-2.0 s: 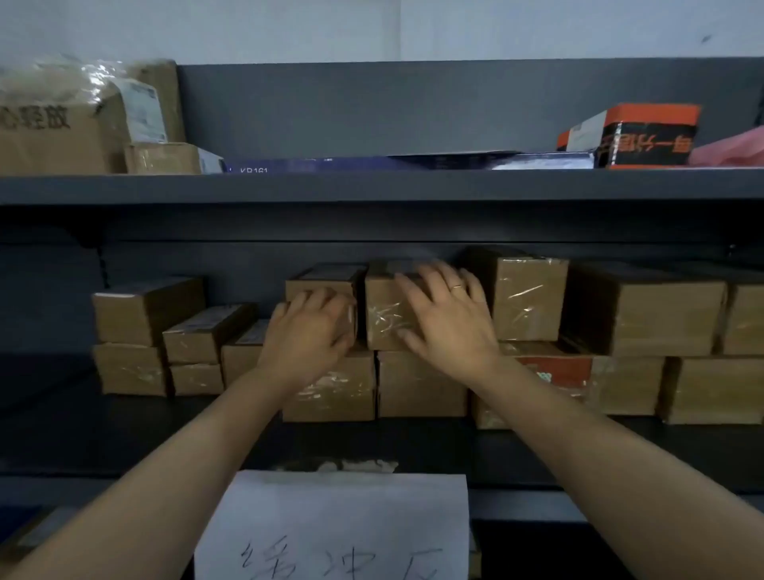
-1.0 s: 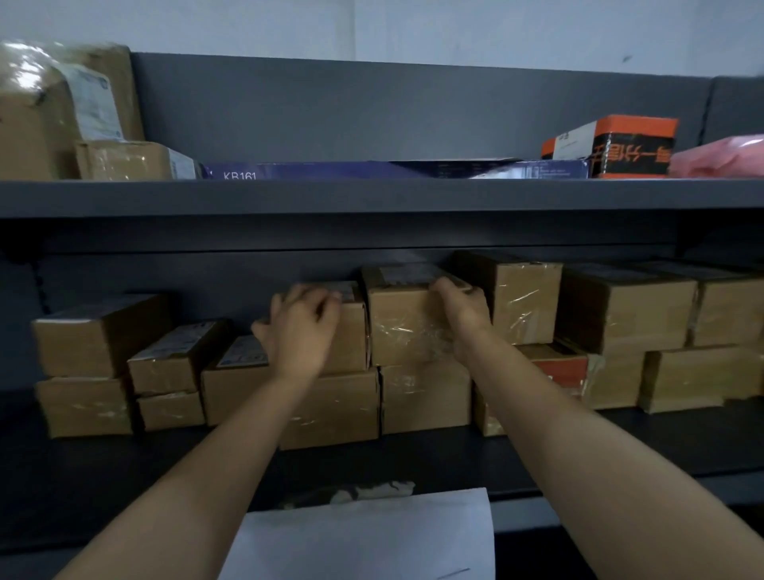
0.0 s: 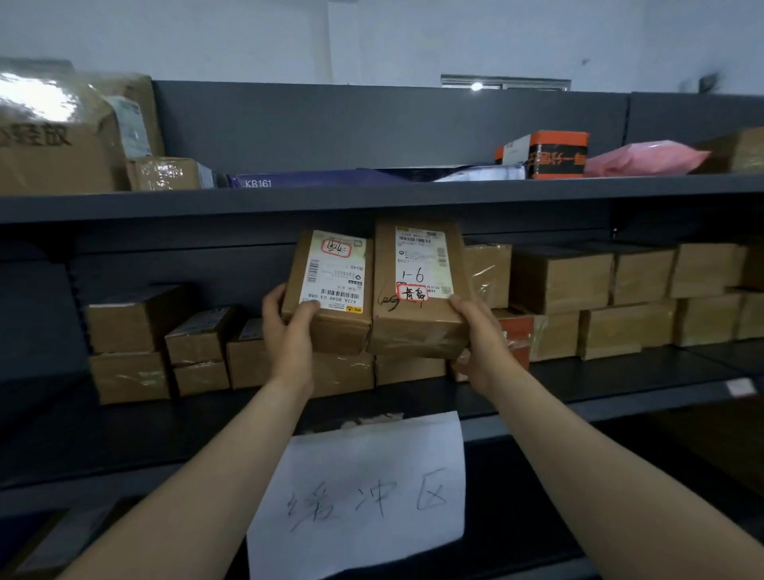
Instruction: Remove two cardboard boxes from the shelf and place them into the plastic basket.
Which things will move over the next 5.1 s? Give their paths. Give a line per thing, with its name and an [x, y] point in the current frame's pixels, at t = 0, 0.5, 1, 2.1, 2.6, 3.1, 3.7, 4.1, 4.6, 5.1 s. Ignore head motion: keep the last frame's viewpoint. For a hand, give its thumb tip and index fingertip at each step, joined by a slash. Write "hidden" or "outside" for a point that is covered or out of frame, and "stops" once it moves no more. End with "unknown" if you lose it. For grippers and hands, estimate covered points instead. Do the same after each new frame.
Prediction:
small cardboard box with white label: [333, 291] [513, 369] outside outside outside outside outside outside outside outside
cardboard box marked 1-6 with black scribble: [419, 287] [621, 350] outside outside outside outside outside outside outside outside
left hand: [315, 300]/[292, 281] [490, 377]/[457, 359] [742, 422]/[760, 426] outside outside outside outside outside outside outside
right hand: [449, 302]/[452, 293] [680, 379]/[669, 362] outside outside outside outside outside outside outside outside

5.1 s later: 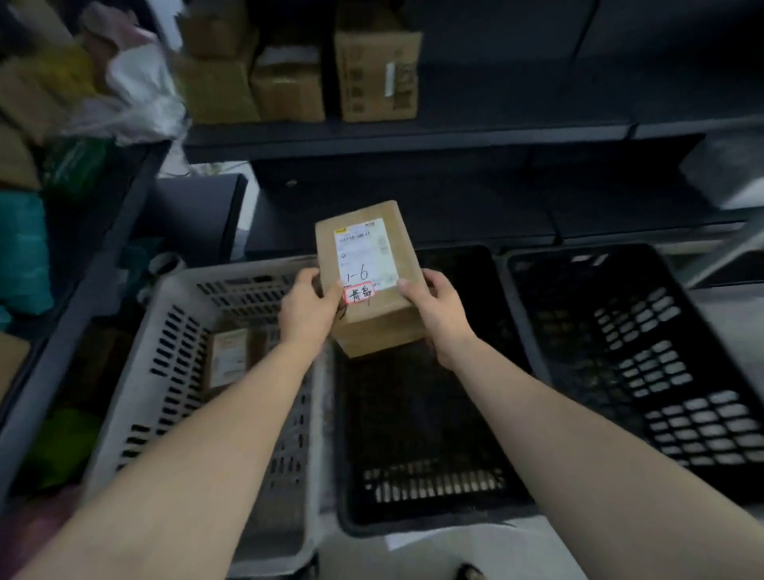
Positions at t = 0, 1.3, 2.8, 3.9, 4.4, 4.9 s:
cardboard box marked 1-6 with black scribble: [370, 277] [532, 330] hidden hidden hidden hidden
left hand: [339, 278]/[322, 268] [499, 299]/[487, 298] unknown
right hand: [398, 279]/[413, 270] [537, 353]/[542, 334] unknown

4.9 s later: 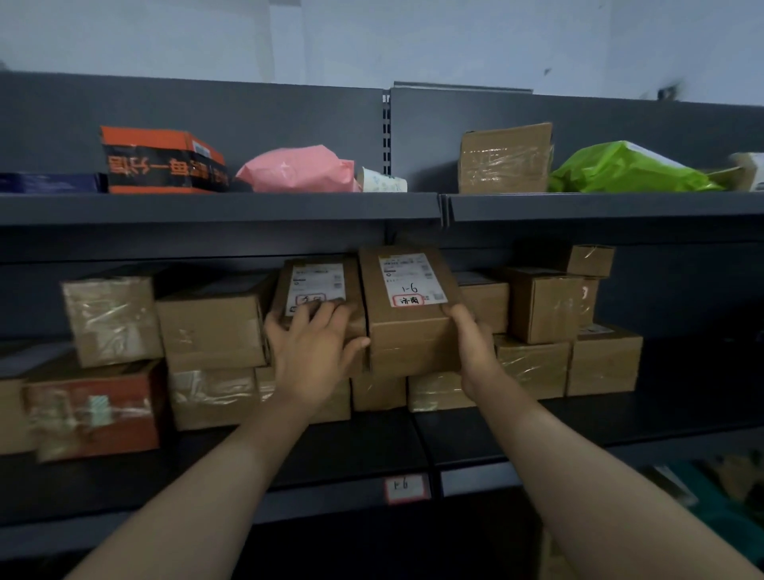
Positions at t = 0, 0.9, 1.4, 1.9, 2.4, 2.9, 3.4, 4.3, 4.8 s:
small cardboard box with red-circled label: [318, 305] [327, 363] outside hidden outside outside outside outside outside
large cardboard box marked 1-6: [409, 307] [434, 347] outside hidden hidden hidden hidden hidden hidden
left hand: [361, 335]/[345, 314] [306, 363]/[262, 342] [487, 564]/[471, 516] outside outside outside outside unknown
right hand: [441, 301]/[455, 316] [478, 360]/[479, 355] outside unknown

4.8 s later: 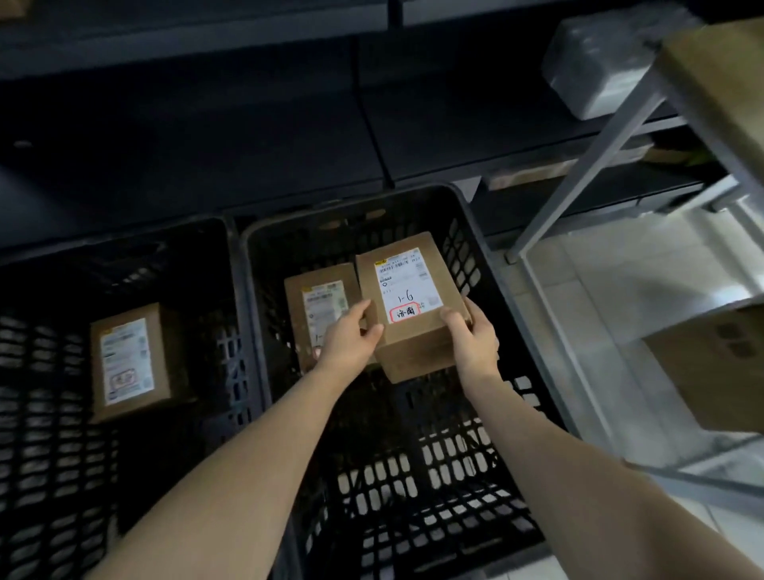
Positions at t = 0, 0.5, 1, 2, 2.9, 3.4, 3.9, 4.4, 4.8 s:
large cardboard box marked 1-6: [412, 305] [362, 253] outside [36, 386] [29, 370] stops
left hand: [380, 324]/[365, 293] [316, 255]/[282, 219] outside outside outside unknown
right hand: [442, 305]/[458, 293] [400, 264]/[393, 247] outside outside outside unknown

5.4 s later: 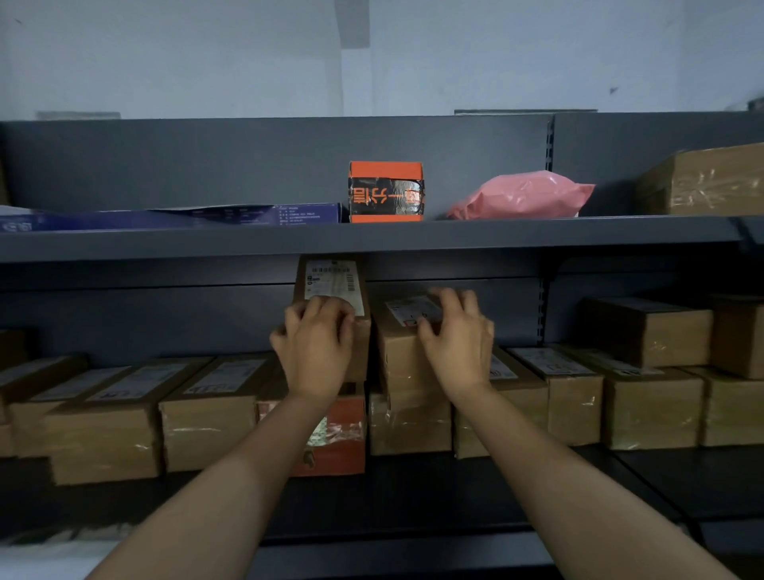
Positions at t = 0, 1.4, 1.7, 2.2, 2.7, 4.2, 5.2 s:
narrow cardboard box with shiny tape: [331, 309] [335, 319] [410, 411] outside hidden hidden hidden
wide cardboard box marked 1-6: [414, 343] [442, 341] [558, 465] hidden hidden hidden hidden
left hand: [346, 312]/[347, 307] [324, 318]/[311, 314] [398, 435]/[369, 394] outside unknown
right hand: [422, 315]/[433, 288] [485, 350]/[487, 344] [656, 511]/[645, 492] unknown

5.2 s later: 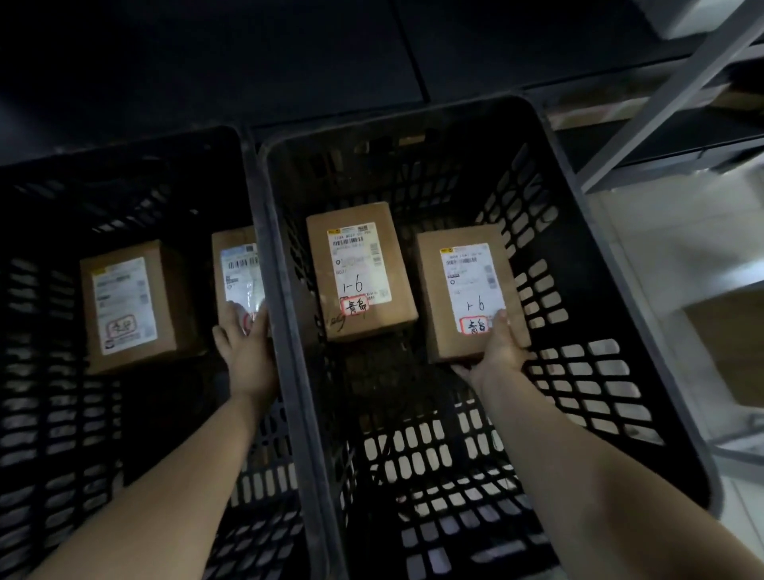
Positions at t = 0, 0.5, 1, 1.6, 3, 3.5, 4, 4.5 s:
small cardboard box with red-circled label: [137, 305] [137, 305] [137, 305] [129, 303] outside hidden hidden hidden
narrow cardboard box with shiny tape: [240, 281] [235, 260] [203, 266] [244, 257] outside hidden hidden hidden
wide cardboard box marked 1-6: [470, 291] [446, 244] [449, 246] [449, 246] [449, 246] hidden hidden hidden
left hand: [258, 316]/[238, 304] [262, 298]/[246, 275] [209, 329]/[199, 294] [154, 340]/[140, 303] outside unknown
right hand: [492, 310]/[503, 336] [438, 293]/[454, 304] [256, 245]/[257, 226] [203, 297]/[244, 242] outside unknown

